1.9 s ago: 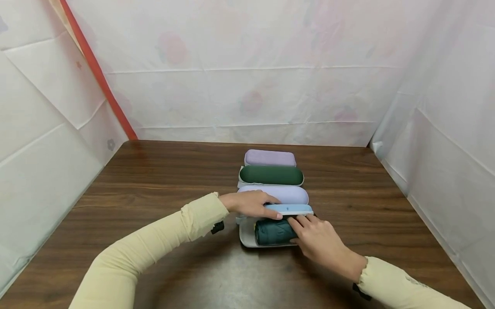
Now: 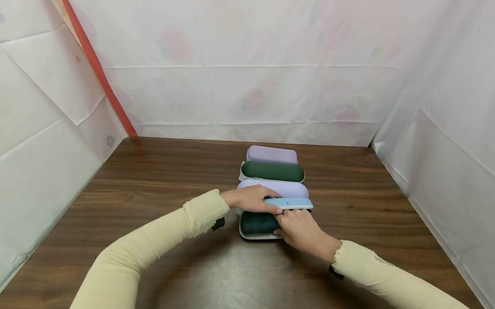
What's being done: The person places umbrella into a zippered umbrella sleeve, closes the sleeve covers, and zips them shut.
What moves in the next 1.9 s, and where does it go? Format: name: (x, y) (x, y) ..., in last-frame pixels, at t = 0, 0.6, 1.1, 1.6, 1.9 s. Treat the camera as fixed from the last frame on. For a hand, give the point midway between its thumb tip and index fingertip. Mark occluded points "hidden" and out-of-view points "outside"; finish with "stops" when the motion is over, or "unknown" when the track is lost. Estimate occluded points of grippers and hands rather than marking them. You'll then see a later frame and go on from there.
right hand: (269, 226) (309, 224) (297, 221) (286, 217) (298, 224)

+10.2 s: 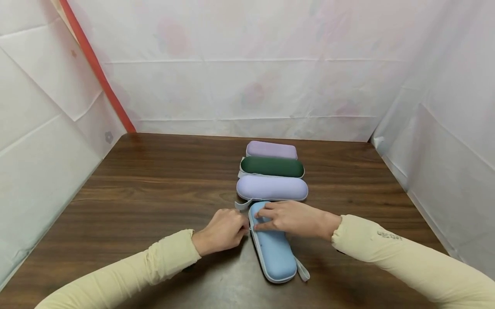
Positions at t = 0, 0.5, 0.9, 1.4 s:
left hand: (236, 234) (234, 240) (226, 240) (223, 235)

